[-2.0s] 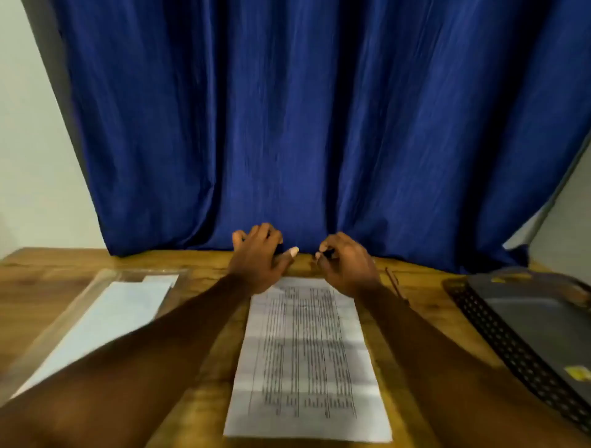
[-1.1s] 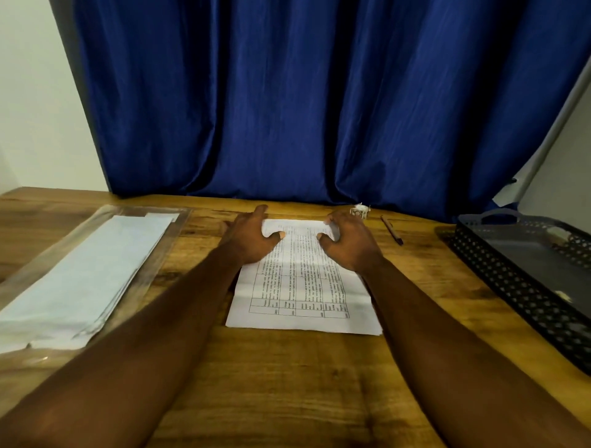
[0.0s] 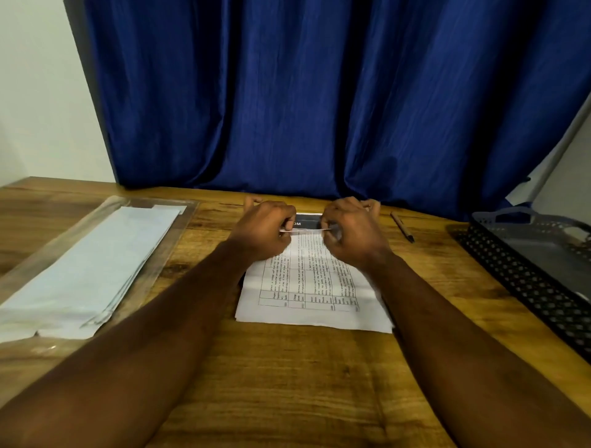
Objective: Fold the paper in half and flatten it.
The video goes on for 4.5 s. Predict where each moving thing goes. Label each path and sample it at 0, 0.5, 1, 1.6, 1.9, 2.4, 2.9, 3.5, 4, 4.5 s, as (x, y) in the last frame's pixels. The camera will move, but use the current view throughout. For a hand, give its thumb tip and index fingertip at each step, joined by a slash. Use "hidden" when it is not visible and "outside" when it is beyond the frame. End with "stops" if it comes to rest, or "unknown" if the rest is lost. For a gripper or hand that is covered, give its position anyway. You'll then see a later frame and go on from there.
white paper with printed table: (309, 275) (309, 275) (311, 273) (314, 274) (312, 278) (311, 273) (312, 253) (311, 249) (309, 249) (299, 252)
left hand: (286, 232)/(287, 229) (283, 230)/(293, 214) (291, 228)/(288, 226) (300, 234)/(288, 242) (293, 238)/(293, 237) (296, 235)/(284, 219) (291, 212)/(290, 208) (289, 239)/(292, 234) (293, 233)/(291, 227) (296, 238)/(293, 219)
right hand: (326, 233)/(323, 227) (321, 243)/(324, 210) (324, 233)/(336, 230) (317, 233)/(316, 220) (305, 242)/(307, 224) (323, 236)/(333, 222) (334, 223)/(335, 212) (337, 239)/(324, 233) (325, 229)/(323, 228) (301, 238)/(297, 220)

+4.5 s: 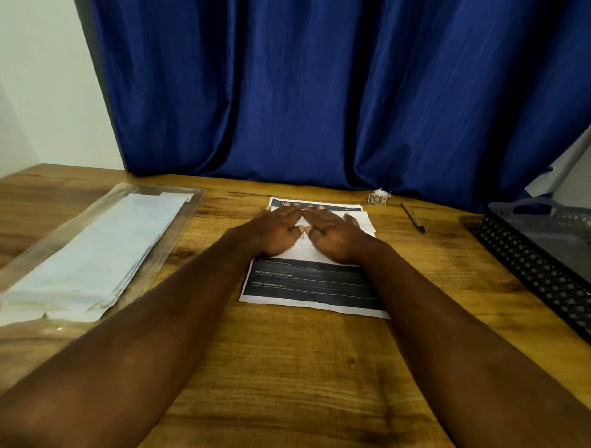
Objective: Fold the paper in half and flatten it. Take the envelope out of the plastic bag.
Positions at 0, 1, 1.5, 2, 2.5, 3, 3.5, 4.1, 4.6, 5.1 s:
white paper with printed table: (307, 240) (318, 235) (325, 233) (323, 213) (325, 224) (312, 224) (320, 228) (299, 277) stops
clear plastic bag of envelopes: (99, 253) (99, 253) (99, 253) (99, 253) (99, 253) (99, 253) (99, 253) (99, 253) (129, 240) (171, 223)
left hand: (303, 226)/(301, 207) (300, 223)/(289, 189) (308, 226)/(291, 192) (296, 206)/(297, 200) (303, 219)/(303, 221) (300, 224)/(300, 207) (307, 221)/(294, 197) (230, 230)/(209, 201) (195, 244)/(178, 226) (212, 231)/(188, 201)
right hand: (308, 226)/(305, 209) (335, 227)/(339, 204) (333, 226)/(337, 231) (337, 219)/(340, 191) (339, 221)/(336, 224) (316, 220)/(325, 206) (333, 218)/(341, 200) (293, 228)/(289, 223) (250, 247)/(249, 243) (240, 257)/(237, 250)

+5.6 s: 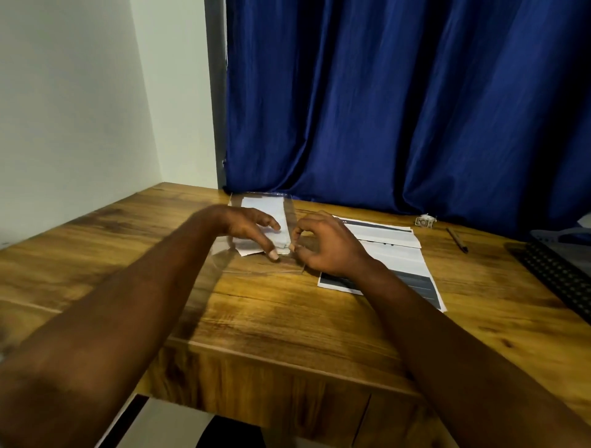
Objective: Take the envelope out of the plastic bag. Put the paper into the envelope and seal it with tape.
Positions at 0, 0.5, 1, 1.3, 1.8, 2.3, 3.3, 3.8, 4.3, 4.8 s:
white envelope: hidden hidden (271, 226) (271, 227) (290, 209) (352, 200) (376, 239) (367, 221) (323, 237) (319, 239)
clear plastic bag of envelopes: (261, 229) (266, 230) (264, 229) (263, 225) (256, 222) (262, 226) (244, 232) stops
left hand: (276, 252)/(280, 230) (268, 225)/(270, 227) (269, 223)/(269, 223) (262, 219)/(265, 220) (260, 233)/(268, 219) (271, 235)/(258, 238) (310, 214)/(284, 200) (363, 192)/(363, 203) (345, 215)/(329, 227) (349, 215)/(324, 223)
right hand: (292, 248)/(294, 239) (285, 248)/(278, 232) (285, 236)/(279, 231) (292, 226)/(288, 219) (337, 186)/(330, 187) (423, 171)/(422, 169) (438, 186)/(424, 203) (442, 194)/(422, 194) (364, 243)/(367, 224) (359, 246)/(367, 224)

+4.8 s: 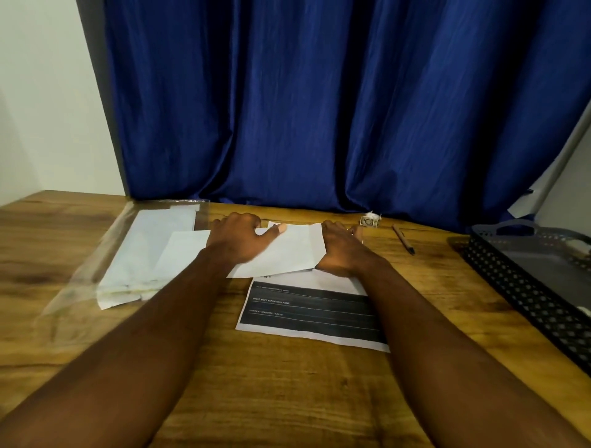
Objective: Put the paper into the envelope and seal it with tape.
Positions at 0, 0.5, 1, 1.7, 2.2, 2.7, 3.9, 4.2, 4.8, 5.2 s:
white paper with printed table: hidden (313, 224) (328, 233) (344, 249) (343, 250) (343, 256) (331, 271) (323, 260) (310, 256) (307, 259)
white envelope: (251, 254) (246, 254) (234, 253) (233, 249) (227, 251) (215, 257) (225, 260) (223, 256) (221, 250) (224, 248)
left hand: (284, 223)/(257, 233) (282, 225)/(256, 228) (284, 230)/(259, 228) (273, 222)/(258, 222) (259, 218)/(250, 228) (285, 250)/(281, 233) (286, 228)/(283, 240) (279, 222)/(279, 231) (277, 218)/(279, 226) (278, 214)/(279, 219)
right hand: (299, 258)/(307, 229) (311, 252)/(325, 218) (335, 223)/(340, 226) (328, 242)/(345, 232) (327, 238)/(343, 230) (322, 243)/(338, 235) (322, 237)/(319, 226) (340, 238)/(332, 221) (321, 234)/(329, 221) (304, 232)/(312, 218)

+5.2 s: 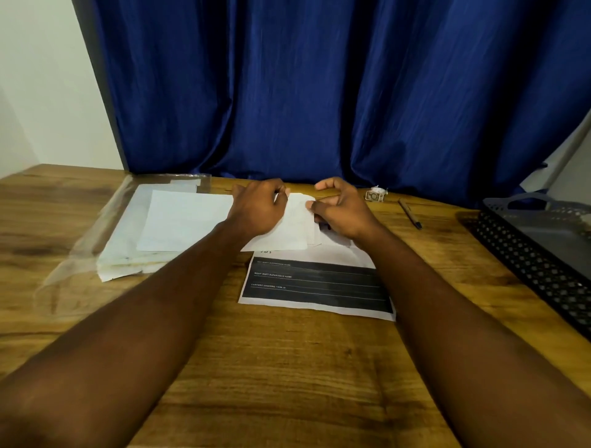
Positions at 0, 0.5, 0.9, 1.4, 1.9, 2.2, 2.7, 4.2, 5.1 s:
white envelope: (226, 222) (228, 221) (233, 225) (236, 233) (238, 234) (237, 233) (237, 235) (279, 226) (275, 226)
small roll of patterned tape: (376, 194) (376, 194) (376, 194) (376, 194) (376, 194) (376, 194) (376, 194) (375, 194) (343, 180)
left hand: (281, 186)/(282, 192) (285, 184)/(284, 192) (285, 186)/(284, 192) (307, 226)/(306, 217) (300, 221)/(306, 216) (301, 221)/(306, 215) (301, 220)/(280, 211) (332, 224)/(316, 222) (316, 204)/(313, 185)
right hand: (307, 205)/(316, 191) (304, 209)/(320, 188) (312, 208)/(326, 192) (315, 213)/(323, 196) (306, 221)/(319, 195) (316, 243)/(315, 211) (315, 245)/(316, 210) (370, 205)/(370, 195) (348, 185)/(347, 184)

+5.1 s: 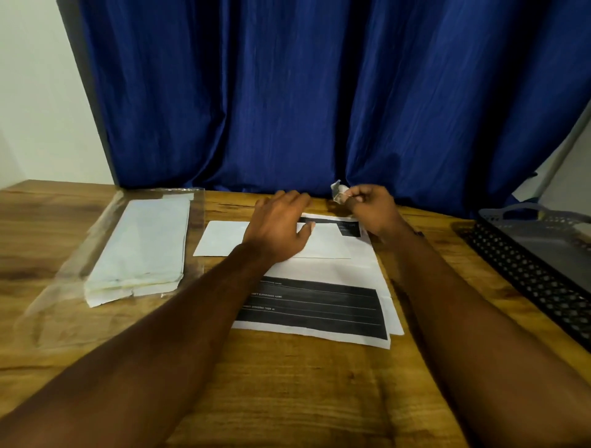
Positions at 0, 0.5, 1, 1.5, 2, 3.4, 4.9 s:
small roll of patterned tape: (341, 193) (307, 195) (304, 198) (300, 200) (298, 196) hidden hidden
small piece of patterned tape: hidden hidden hidden hidden (322, 193) (344, 208) (328, 217)
left hand: (314, 217)/(310, 197) (308, 214)/(299, 184) (304, 214)/(300, 190) (302, 215)/(295, 192) (298, 207)/(288, 187) (324, 240)/(309, 212) (322, 231)/(304, 197)
right hand: (345, 197)/(343, 196) (316, 200)/(311, 204) (315, 203)/(310, 203) (317, 197)/(312, 194) (326, 192)/(321, 192) (348, 205)/(344, 206) (329, 217)/(330, 215)

